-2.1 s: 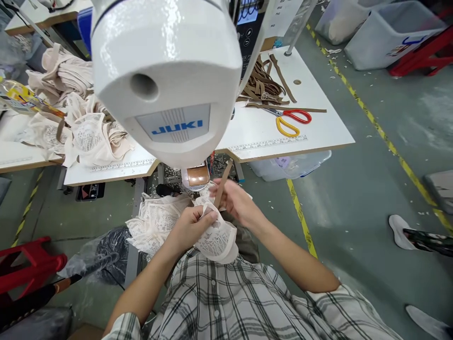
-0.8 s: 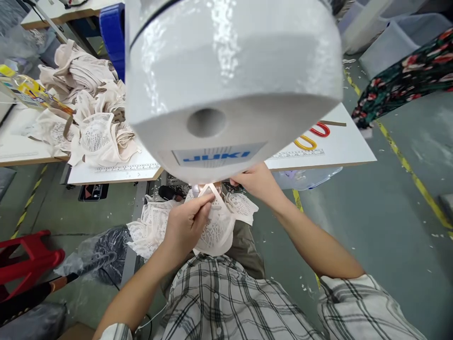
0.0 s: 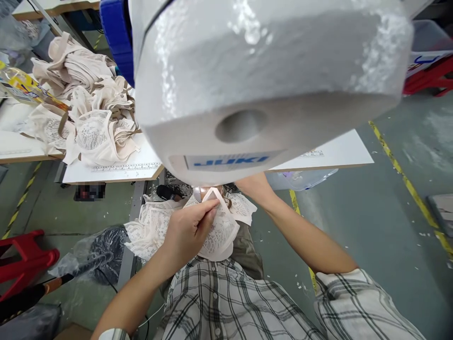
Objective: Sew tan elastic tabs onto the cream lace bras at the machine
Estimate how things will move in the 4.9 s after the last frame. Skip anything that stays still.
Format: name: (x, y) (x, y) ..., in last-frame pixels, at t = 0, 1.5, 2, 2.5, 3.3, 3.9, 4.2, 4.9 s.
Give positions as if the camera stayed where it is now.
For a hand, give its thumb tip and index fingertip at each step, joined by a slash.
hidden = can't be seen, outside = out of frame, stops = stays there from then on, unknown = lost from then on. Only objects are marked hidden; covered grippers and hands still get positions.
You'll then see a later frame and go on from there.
cream lace bra: (221, 227) (226, 221) (227, 222) (227, 220) (225, 217) (224, 216) (240, 226) (240, 224)
left hand: (212, 211)/(219, 202) (215, 195)/(219, 193) (214, 195)/(218, 192) (214, 195)/(218, 190) (208, 198)/(211, 194) (202, 200)/(206, 194) (246, 229)/(253, 222) (215, 238)/(222, 233)

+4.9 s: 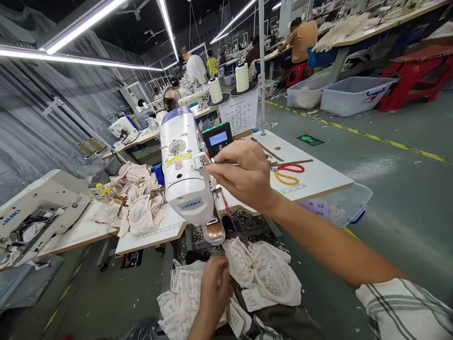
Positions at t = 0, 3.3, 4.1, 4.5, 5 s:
black thread snips on red cord: hidden (272, 229) (237, 234) (241, 233) (223, 221)
left hand: (225, 268)/(232, 265) (218, 236)/(220, 233) (210, 230)/(210, 231) (208, 222)/(208, 229) (208, 222)/(207, 228)
right hand: (210, 170)/(207, 173) (266, 243)/(259, 243) (239, 235)/(232, 246) (236, 237)/(231, 244) (217, 222)/(214, 217)

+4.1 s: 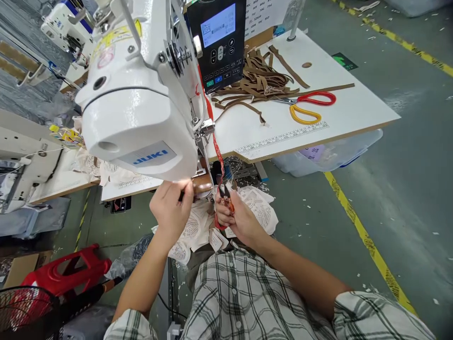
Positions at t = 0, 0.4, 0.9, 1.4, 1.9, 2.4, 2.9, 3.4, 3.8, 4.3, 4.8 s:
black thread snips on red cord: (225, 195) (230, 191) (208, 175) (208, 175) (207, 176) (206, 180) (274, 180) (217, 193) (261, 175) (229, 166) (229, 166)
left hand: (189, 186)/(190, 187) (188, 177)/(187, 185) (187, 177)/(186, 184) (188, 177)/(187, 181) (187, 177)/(187, 184) (188, 178)/(187, 184) (207, 198)/(212, 194) (209, 194)/(210, 197) (195, 179)/(197, 191) (196, 176)/(197, 189) (196, 175)/(192, 179)
right hand: (227, 191)/(216, 203) (222, 193)/(216, 199) (199, 176)/(196, 169) (198, 176)/(194, 170) (198, 175)/(193, 169) (196, 177)/(195, 174) (268, 188)/(279, 199) (217, 192)/(217, 209) (263, 181)/(266, 176) (264, 194)/(266, 188) (213, 176)/(204, 171)

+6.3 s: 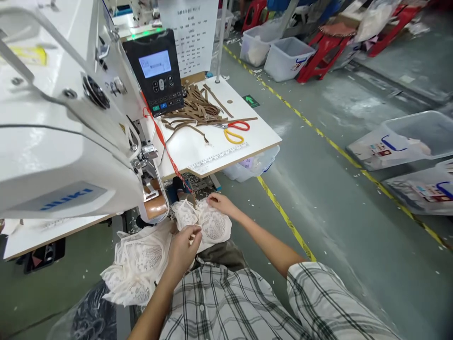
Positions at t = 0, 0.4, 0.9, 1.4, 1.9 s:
cream lace bra: (205, 221) (198, 248) (183, 254) (171, 278) (178, 265)
tan elastic strap: (185, 126) (185, 126) (192, 213) (198, 198) hidden
left hand: (200, 232)/(201, 227) (194, 231)/(193, 240) (171, 237)/(169, 230) (179, 250)/(170, 266) (181, 241)/(180, 255)
right hand: (206, 201)/(208, 205) (213, 152)/(204, 146) (185, 187)/(183, 188) (209, 169)/(215, 171) unknown

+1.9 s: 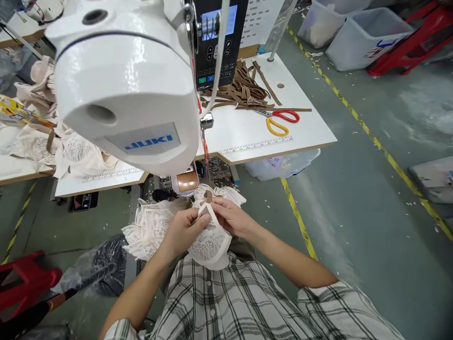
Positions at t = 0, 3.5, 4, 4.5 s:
cream lace bra: (211, 234) (192, 199) stops
left hand: (209, 216)/(205, 228) (182, 187)/(190, 182) (178, 188)/(184, 185) (171, 191)/(175, 185)

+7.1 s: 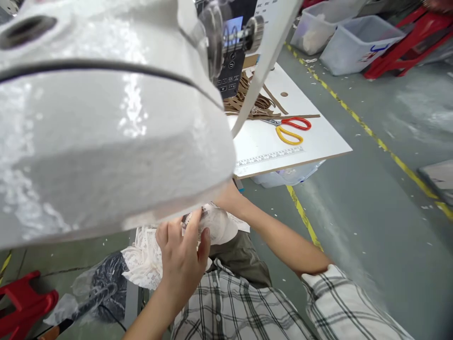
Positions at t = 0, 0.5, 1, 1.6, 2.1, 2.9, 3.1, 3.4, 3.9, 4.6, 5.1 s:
cream lace bra: (216, 225) (209, 229) (205, 230) (226, 246) (246, 253) (232, 239) (230, 238) (233, 240) (236, 250) (223, 252) (220, 256)
tan elastic strap: hidden hidden hidden hidden (222, 232) (198, 260) (197, 269) (202, 266) (198, 257) (205, 232) hidden
left hand: (204, 228)/(202, 208) (187, 220)/(185, 211) (179, 219)/(179, 212) (193, 237)/(195, 238) (208, 233)/(224, 233) (185, 283)/(184, 305) (192, 290)/(185, 310) (197, 295)/(191, 314) (181, 255)/(199, 243) (207, 255)/(209, 255) (185, 257)/(187, 252)
right hand: (197, 178)/(191, 177) (205, 202)/(207, 200) (201, 210)/(207, 205) (211, 220)/(209, 211) (234, 239)/(228, 240) (240, 243)/(233, 242) (239, 245)/(230, 241) (239, 249)/(231, 247) (220, 266)/(214, 270) (229, 231)/(227, 222) (300, 121)/(294, 117)

